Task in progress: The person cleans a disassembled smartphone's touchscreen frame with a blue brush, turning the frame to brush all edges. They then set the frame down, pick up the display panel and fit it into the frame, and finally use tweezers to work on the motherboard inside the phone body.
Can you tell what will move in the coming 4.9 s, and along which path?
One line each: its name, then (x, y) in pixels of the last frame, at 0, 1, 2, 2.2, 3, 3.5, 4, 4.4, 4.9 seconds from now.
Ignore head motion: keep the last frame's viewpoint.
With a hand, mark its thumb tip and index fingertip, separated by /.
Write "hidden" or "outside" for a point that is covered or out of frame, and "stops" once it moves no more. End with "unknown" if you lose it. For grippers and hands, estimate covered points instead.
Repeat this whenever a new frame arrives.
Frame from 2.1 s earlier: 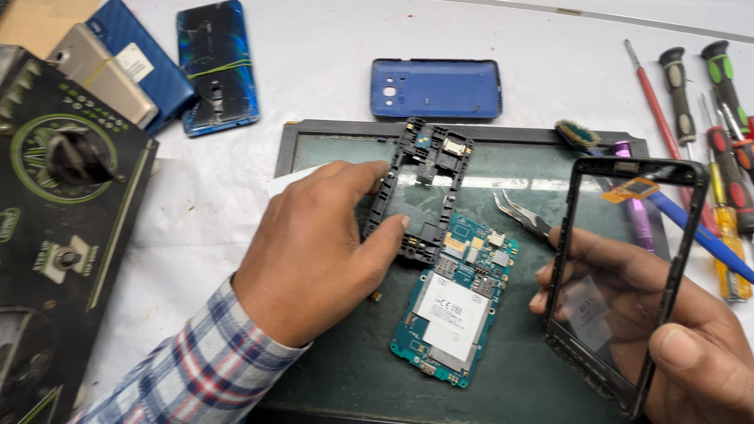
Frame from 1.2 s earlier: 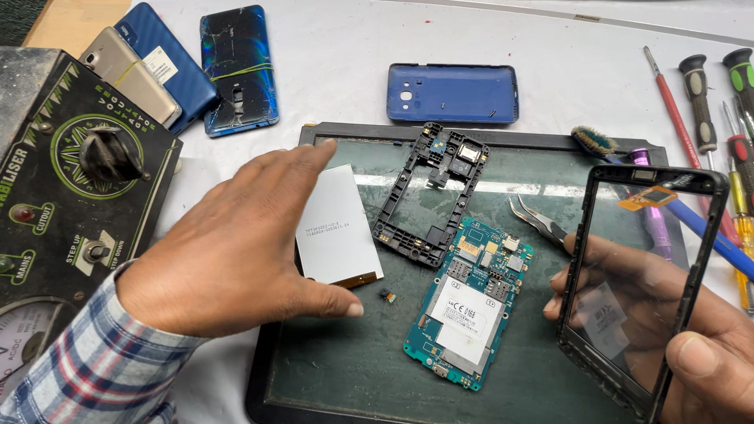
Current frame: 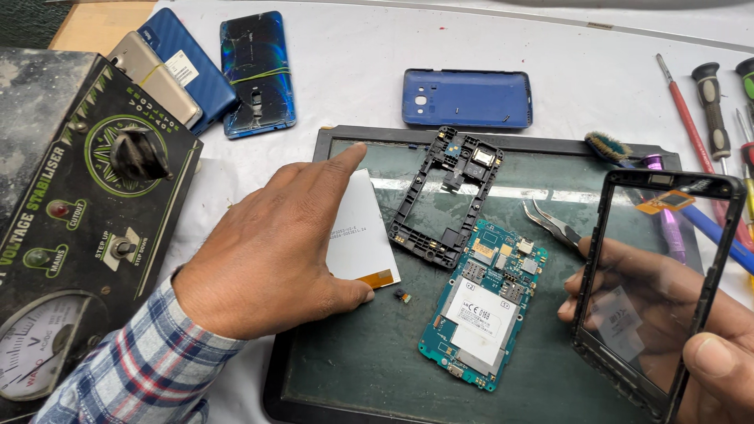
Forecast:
black plastic phone midframe: (447, 197) (447, 197) (482, 158) (453, 153) (415, 269) (421, 284) (451, 304) (390, 281) (312, 206)
touchscreen glass frame: (657, 294) (653, 294) (640, 289) (638, 293) (634, 294) (639, 295) (636, 297) (629, 268) (638, 225)
left hand: (357, 293)/(350, 144) (361, 293)/(349, 149) (489, 186)/(431, 129) (465, 138)/(445, 123) (361, 217)/(447, 195) (400, 299)/(439, 216) (427, 342)/(457, 249) (362, 299)/(419, 214) (276, 180)/(334, 161)
right hand: (690, 332)/(603, 256) (687, 333)/(594, 255) (678, 329)/(594, 254) (677, 336)/(595, 261) (670, 329)/(596, 264) (695, 329)/(592, 266) (716, 320)/(572, 284) (648, 317)/(627, 238) (610, 282)/(685, 189)

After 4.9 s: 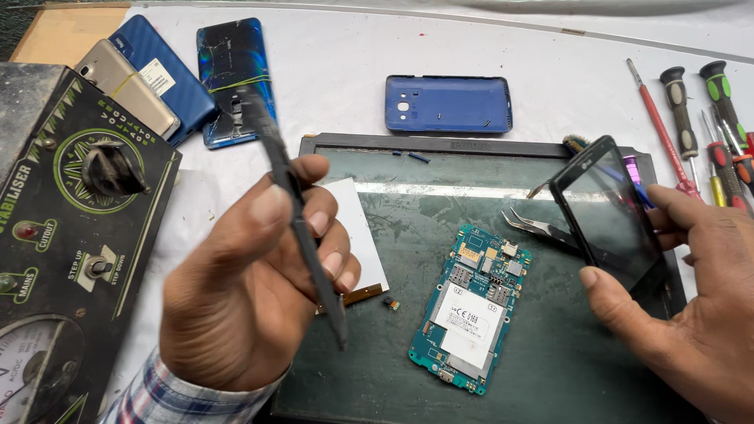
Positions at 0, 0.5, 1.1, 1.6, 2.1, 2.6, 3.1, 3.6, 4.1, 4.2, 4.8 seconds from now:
black plastic phone midframe: (297, 218) (358, 223) (369, 240) (370, 241) (367, 239) (370, 240) (329, 212) (343, 227) (370, 249) (366, 246) (320, 200)
touchscreen glass frame: (615, 224) (597, 231) stops
left hand: (258, 193)/(318, 170) (299, 189)/(331, 203) (324, 202)/(366, 206) (321, 205)/(366, 208) (319, 202)/(364, 203) (318, 204)/(366, 200) (264, 180)/(320, 169) (282, 187)/(325, 176) (324, 206)/(358, 185) (322, 202)/(355, 178) (255, 169)/(287, 159)
right hand: (591, 280)/(658, 188) (585, 277)/(657, 191) (580, 277)/(650, 189) (577, 281)/(647, 196) (585, 279)/(649, 210) (591, 287)/(637, 234) (589, 291)/(630, 236) (592, 281)/(638, 227) (585, 281)/(635, 213) (583, 279)/(633, 208) (578, 283)/(628, 209)

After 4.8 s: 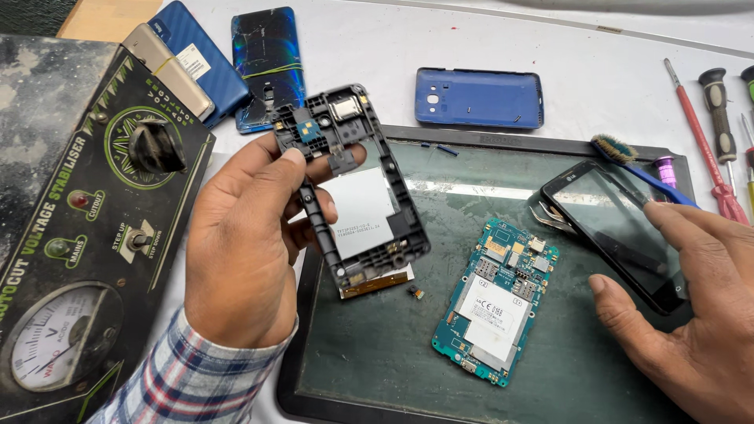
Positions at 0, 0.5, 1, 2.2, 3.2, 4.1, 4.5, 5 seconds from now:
black plastic phone midframe: (351, 186) (327, 147) (333, 148) (283, 119) (398, 222) (396, 229) stops
white-backed display panel: (359, 221) (359, 221) (359, 221) (374, 227) (656, 128) (582, 246) (540, 297) (586, 367)
left hand: (290, 153)/(320, 145) (274, 141)/(293, 128) (288, 143)/(301, 127) (244, 120)/(250, 98) (370, 191)/(377, 159) (479, 243)/(469, 214) (493, 266)/(496, 272) (527, 333)/(523, 341)
right hand: (601, 285)/(660, 211) (554, 301)/(574, 235) (500, 348)/(498, 277) (411, 274)/(434, 225) (729, 139)/(700, 144) (680, 271)/(629, 253) (576, 345)/(609, 258) (570, 348)/(589, 285)

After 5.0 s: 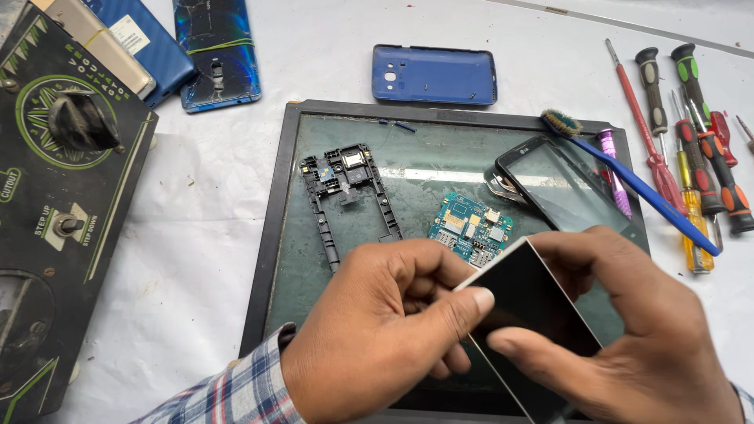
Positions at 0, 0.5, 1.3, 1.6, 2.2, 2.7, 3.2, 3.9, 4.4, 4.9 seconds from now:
touchscreen glass frame: (565, 196) (565, 196) (565, 196) (565, 196) (560, 184) (509, 175) (406, 173) (422, 229) (430, 239) (437, 218)
white-backed display panel: (536, 324) (534, 347) (535, 284) (747, 161) (753, 136) (681, 167) (621, 201) (579, 246) (554, 267) (521, 286)
left hand: (484, 299)/(481, 309) (472, 317)/(473, 331) (502, 248)/(500, 261) (526, 225)/(522, 192) (558, 217)/(560, 214) (461, 218)/(467, 196) (361, 239)/(403, 183) (418, 247)/(424, 223) (414, 245)/(423, 228) (437, 264)/(457, 248)
right hand: (525, 312)/(542, 252) (598, 275)/(604, 287) (536, 353)/(568, 240) outside/(697, 144) outside/(702, 135) (753, 178)/(631, 160) (684, 210)/(568, 188) (639, 229)/(536, 231) (606, 243)/(551, 247) (577, 271)/(544, 265)

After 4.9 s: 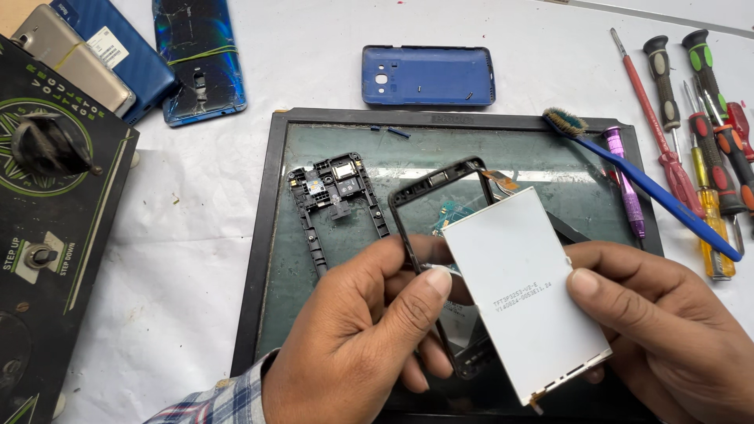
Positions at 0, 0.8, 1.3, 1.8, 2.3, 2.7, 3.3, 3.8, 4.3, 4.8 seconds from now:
touchscreen glass frame: (434, 230) (471, 271) (445, 255) (456, 260) (459, 262) (479, 267) (467, 266) (470, 266) (476, 268) (479, 272)
white-backed display panel: (527, 294) (497, 304) (473, 285) (476, 285) (477, 280) (486, 281) stops
left hand: (435, 280)/(457, 259) (445, 285)/(468, 280) (416, 253)/(447, 260) (422, 257)/(453, 263) (425, 264)/(460, 270) (436, 284)/(446, 236) (413, 263)/(404, 198) (417, 266)/(407, 200) (420, 269)/(409, 202) (423, 273)/(414, 209)
right hand: (586, 277)/(551, 270) (561, 301)/(556, 278) (580, 352)/(536, 264) (548, 348)/(536, 268) (549, 343)/(543, 270) (559, 329)/(549, 266) (562, 331)/(540, 283) (564, 327)/(549, 283) (565, 324)/(552, 284) (560, 326)/(553, 292)

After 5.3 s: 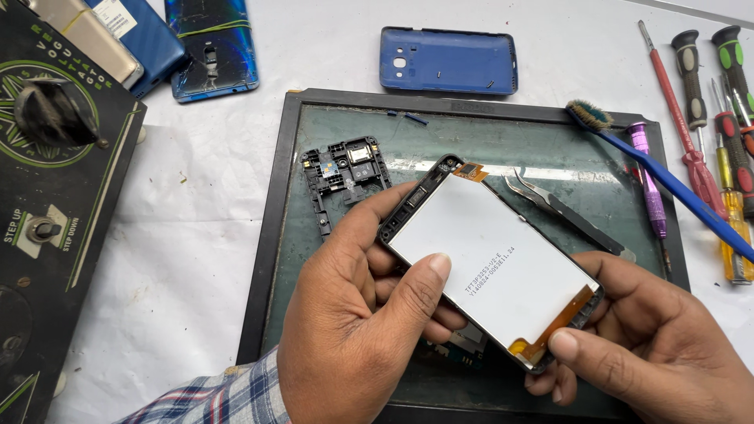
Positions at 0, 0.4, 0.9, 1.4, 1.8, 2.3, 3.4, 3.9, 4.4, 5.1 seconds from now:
touchscreen glass frame: (490, 264) (495, 268) (498, 276) (495, 272) (479, 247) (364, 174) (423, 211) (452, 255) (453, 278) (450, 277)
white-backed display panel: (494, 270) (495, 271) (500, 281) (495, 276) (479, 247) (364, 176) (422, 210) (452, 253) (452, 278) (450, 277)
green phone motherboard: (459, 347) (459, 347) (459, 347) (459, 347) (459, 347) (459, 347) (545, 262) (574, 239) (606, 218) (626, 210)
left hand: (434, 263)/(423, 199) (440, 271)/(424, 204) (441, 270)/(438, 225) (443, 260)/(435, 225) (440, 252)/(460, 245) (311, 160)/(358, 150) (395, 227)/(407, 190) (426, 302)/(434, 230) (424, 330)/(415, 250) (426, 329)/(414, 248)
right hand: (561, 333)/(555, 285) (561, 333)/(564, 287) (563, 327)/(558, 290) (570, 312)/(550, 287) (595, 313)/(554, 280) (498, 340)/(492, 269) (537, 321)/(568, 250) (613, 303)/(607, 255) (669, 235)/(656, 234) (701, 218)/(628, 210)

